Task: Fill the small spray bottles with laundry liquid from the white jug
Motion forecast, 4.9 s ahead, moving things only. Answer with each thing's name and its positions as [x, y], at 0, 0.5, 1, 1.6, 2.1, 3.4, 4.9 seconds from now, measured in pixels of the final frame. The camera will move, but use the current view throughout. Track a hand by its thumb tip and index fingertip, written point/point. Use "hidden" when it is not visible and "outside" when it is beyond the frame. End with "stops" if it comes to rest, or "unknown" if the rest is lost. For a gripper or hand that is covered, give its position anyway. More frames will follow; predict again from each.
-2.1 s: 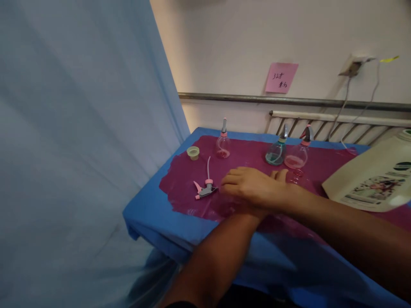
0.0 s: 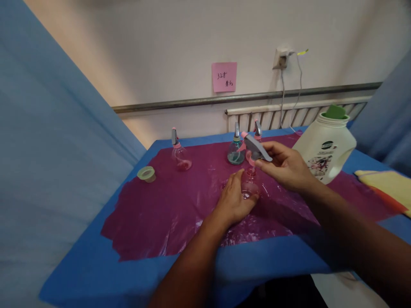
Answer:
grey and pink spray head: [255, 148] [251, 158] [251, 159] [250, 159] [250, 159] [251, 159] [245, 158]
right hand: [252, 163]/[252, 152] [254, 170]/[248, 163] [251, 172]/[247, 162] [245, 174]/[248, 164] [251, 172]/[251, 154] [251, 174]/[253, 152] [251, 174]/[253, 156]

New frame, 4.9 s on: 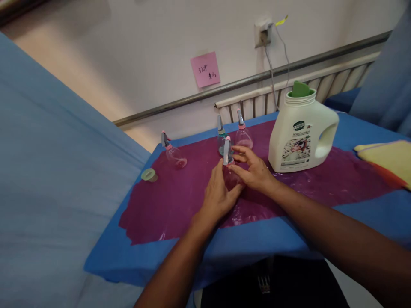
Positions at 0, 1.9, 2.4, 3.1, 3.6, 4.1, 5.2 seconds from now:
grey and pink spray head: [227, 151] [198, 131] stops
clear pink spray bottle: [176, 158] hidden [216, 178] [238, 183] [239, 180] stops
grey and pink spray head: [165, 139] hidden [206, 152] [231, 159] [227, 160] [229, 159] hidden
right hand: [229, 168]/[230, 150] [233, 171]/[228, 162] [232, 169]/[230, 157] [234, 171]/[236, 157] [232, 175]/[237, 148] [235, 173]/[235, 147] unknown

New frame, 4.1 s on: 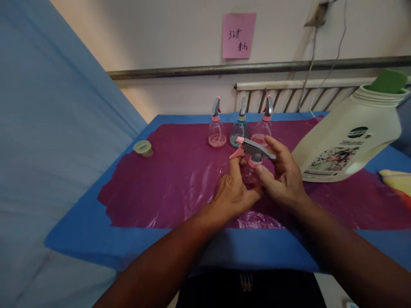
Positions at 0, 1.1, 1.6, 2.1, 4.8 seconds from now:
clear pink spray bottle: [252, 175] [254, 176] [259, 177] [262, 178] [252, 167]
grey and pink spray head: [254, 151] hidden hidden [159, 201] [154, 191]
left hand: [264, 186]/[245, 154] [263, 188]/[248, 155] [267, 191]/[254, 162] [263, 195]/[259, 166] [254, 182]/[246, 153]

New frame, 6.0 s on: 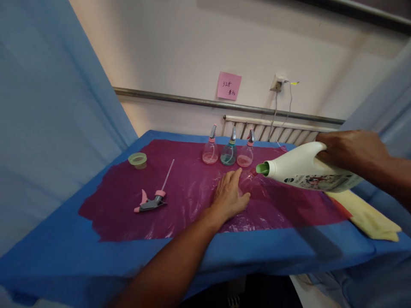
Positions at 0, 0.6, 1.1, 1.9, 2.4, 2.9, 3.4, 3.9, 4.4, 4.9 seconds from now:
right hand: [322, 151]/[325, 150] [320, 149]/[325, 149] [318, 147]/[323, 148] [316, 145]/[320, 146] [316, 144]/[319, 145] [316, 144]/[318, 145] [317, 143]/[320, 145] [317, 143]/[320, 145] [318, 142]/[320, 144] [317, 142]/[318, 142]

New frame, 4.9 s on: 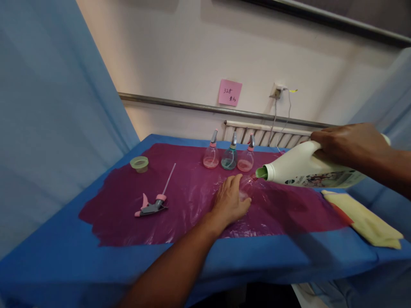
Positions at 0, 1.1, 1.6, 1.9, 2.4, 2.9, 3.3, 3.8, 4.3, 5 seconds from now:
clear pink spray bottle: [245, 186] [242, 185] [237, 183] [238, 187] [243, 191] [240, 190] [237, 187] [241, 186] [237, 190] [241, 191]
grey and pink spray head: [152, 207] [152, 207] [152, 207] [152, 207] [152, 207] [155, 211] [184, 186] [227, 165] [239, 161] [239, 167]
white laundry liquid jug: [311, 167] [296, 177] [292, 170] [299, 168] stops
left hand: [247, 199]/[242, 176] [245, 195]/[237, 174] [242, 193]/[232, 172] [244, 197]/[231, 174] [225, 183]/[222, 174] [160, 216]/[158, 203] [198, 186]/[188, 177] [242, 166]/[232, 175] [243, 169]/[242, 162] [239, 172]/[242, 166]
right hand: [316, 147]/[318, 148] [309, 161]/[306, 162] [299, 164]/[298, 167] [325, 172]/[328, 162] [244, 180]/[243, 166] [236, 195]/[240, 170] [234, 197]/[235, 174] [238, 196]/[238, 172] [232, 199]/[233, 174] [241, 179]/[246, 157]

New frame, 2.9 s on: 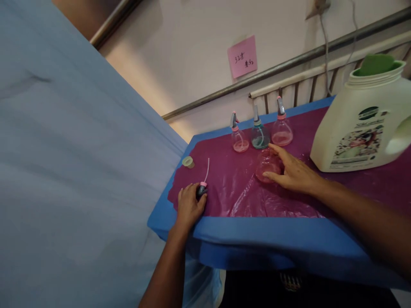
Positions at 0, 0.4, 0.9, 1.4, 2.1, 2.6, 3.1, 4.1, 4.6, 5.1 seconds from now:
clear pink spray bottle: [268, 167] [266, 164] [267, 164] [264, 168] [262, 170] [261, 171] [261, 171] [260, 169] stops
grey and pink spray head: [200, 191] [198, 177] [224, 154] [253, 140] [254, 146] stops
left hand: [204, 194]/[201, 185] [205, 176]/[201, 169] [237, 152]/[233, 161] [259, 148]/[257, 140] [255, 151]/[258, 144] [256, 159]/[247, 141] [262, 164]/[258, 154] [266, 169]/[258, 149] stops
right hand: [264, 173]/[266, 145] [262, 174]/[262, 151] [265, 174]/[259, 149] [259, 177]/[257, 152] [261, 158]/[264, 131] [258, 154]/[257, 135] [257, 155]/[258, 137] [257, 157]/[264, 137] [259, 155]/[262, 133] [254, 159]/[262, 134]

